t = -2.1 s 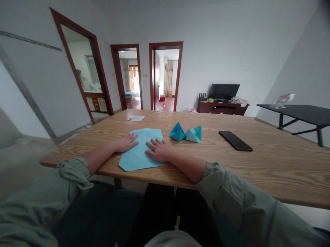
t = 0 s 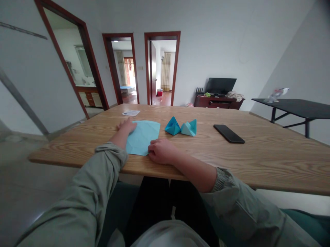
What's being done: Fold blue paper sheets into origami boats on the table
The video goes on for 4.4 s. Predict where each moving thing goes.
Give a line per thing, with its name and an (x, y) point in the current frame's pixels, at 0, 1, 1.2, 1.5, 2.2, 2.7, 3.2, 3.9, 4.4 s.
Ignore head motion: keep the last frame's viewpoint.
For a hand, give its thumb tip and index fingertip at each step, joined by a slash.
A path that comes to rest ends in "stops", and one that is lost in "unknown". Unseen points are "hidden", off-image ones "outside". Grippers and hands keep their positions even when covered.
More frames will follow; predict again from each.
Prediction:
bright turquoise origami paper: (173, 126) (173, 126) (173, 126) (173, 126) (172, 124) (172, 109) (167, 113) (165, 119) (167, 125)
left hand: (137, 123)/(132, 119) (133, 117)/(131, 111) (146, 124)/(145, 119) (150, 128)/(148, 123) (149, 128)/(148, 124) (150, 110)/(150, 110) (164, 112)/(167, 115) (165, 118)/(165, 117) unknown
right hand: (150, 153)/(152, 154) (150, 155)/(152, 156) (151, 149)/(155, 150) (163, 121)/(165, 113) (172, 130)/(171, 128) (173, 114)/(172, 111) (163, 125)/(162, 122) (176, 117)/(181, 109) (169, 123)/(168, 120)

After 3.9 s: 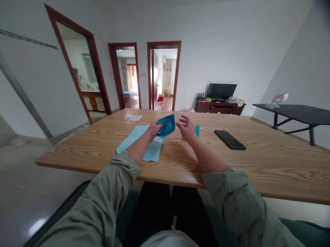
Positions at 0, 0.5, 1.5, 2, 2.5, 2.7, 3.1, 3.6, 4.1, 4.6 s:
bright turquoise origami paper: (167, 126) (168, 132) (167, 129) (168, 131) (169, 130) (172, 130) (171, 131) (168, 129) (166, 134) (170, 134)
right hand: (177, 123)/(181, 115) (170, 129)/(169, 126) (172, 126)/(174, 132) (168, 133)/(172, 120) unknown

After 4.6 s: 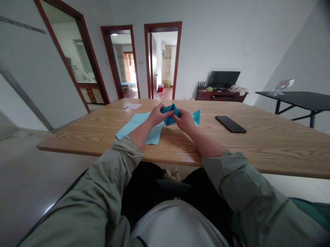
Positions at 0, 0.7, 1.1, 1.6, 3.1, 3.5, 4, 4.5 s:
bright turquoise origami paper: (171, 114) (174, 108) (174, 110) (175, 114) (177, 108) (172, 107) (174, 108) (177, 116)
left hand: (173, 112)/(166, 112) (175, 111)/(175, 110) (175, 112)/(168, 101) (171, 114)/(172, 114) (179, 116)/(179, 116) (173, 112)/(171, 117) (163, 107)/(162, 104) (175, 108)/(172, 96)
right hand: (172, 114)/(174, 117) (171, 114)/(169, 112) (178, 108)/(174, 109) (175, 111)/(186, 99) (185, 106)/(183, 105) (176, 111)/(176, 109) (189, 109)/(187, 110) (181, 111)/(179, 109)

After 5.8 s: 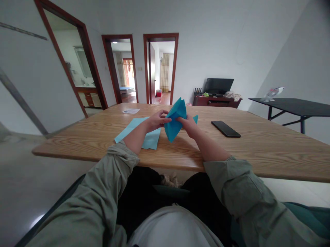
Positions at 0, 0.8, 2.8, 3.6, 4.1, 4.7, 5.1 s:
light blue paper sheet: (139, 132) (139, 132) (147, 141) (162, 125) (172, 128) (176, 113) (175, 105)
bright turquoise origami paper: (175, 119) (174, 113) (151, 127) (161, 114) (155, 114) (157, 124) (169, 129)
left hand: (172, 120)/(170, 115) (170, 111)/(165, 114) (139, 123)/(138, 118) (143, 115)/(145, 112) (134, 106)/(134, 105) (153, 108)/(156, 108) (156, 111)/(158, 111)
right hand: (175, 118)/(174, 115) (179, 111)/(181, 112) unknown

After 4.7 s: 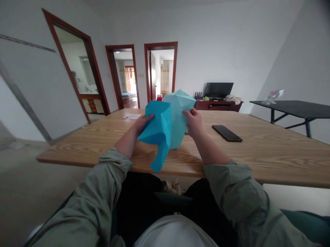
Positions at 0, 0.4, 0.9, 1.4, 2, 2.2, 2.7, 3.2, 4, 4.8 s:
light blue paper sheet: (175, 120) (174, 113) (195, 127) (188, 104) (167, 125) (162, 136) (149, 150) (143, 149) (143, 145) (168, 144)
bright turquoise origami paper: (158, 130) (169, 136) (177, 162) (166, 114) (164, 119) (157, 119) (143, 144) (138, 145) (141, 142) (168, 139)
pale blue origami boat: (190, 125) (190, 125) (190, 125) (190, 125) (190, 125) (190, 125) (190, 125) (190, 125) (206, 125) (189, 117)
left hand: (153, 115)/(156, 115) (157, 118)/(158, 117) (164, 126)/(167, 120) (147, 105)/(149, 104) (145, 106)/(143, 107) (140, 106)/(136, 105) (136, 127)/(135, 124) (128, 133)/(126, 130) (127, 131)/(125, 130) (150, 133)/(148, 132)
right hand: (185, 111)/(185, 109) (187, 111)/(185, 109) (197, 121)/(194, 118) (199, 107)/(199, 105) (184, 126)/(182, 125) (179, 129)/(177, 128) (146, 133)/(146, 128) (142, 148)/(142, 141) (188, 123)/(194, 117) unknown

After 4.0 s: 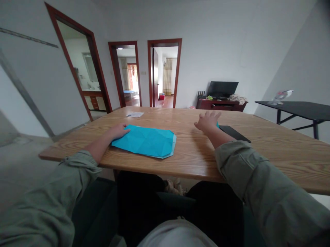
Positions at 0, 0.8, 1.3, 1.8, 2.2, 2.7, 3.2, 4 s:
light blue paper sheet: (147, 145) (174, 144) (185, 147) hidden hidden hidden hidden hidden
bright turquoise origami paper: (144, 141) (173, 140) (185, 143) stops
pale blue origami boat: (215, 126) (198, 117) (185, 109) (176, 122) (183, 120) (182, 121) (177, 122) (184, 122)
left hand: (130, 130)/(128, 129) (154, 132)/(152, 131) (174, 108)/(173, 108) (175, 118)/(167, 111) (179, 124)/(180, 121) (178, 123)/(176, 113) (175, 123)/(172, 113) (180, 125)/(182, 115)

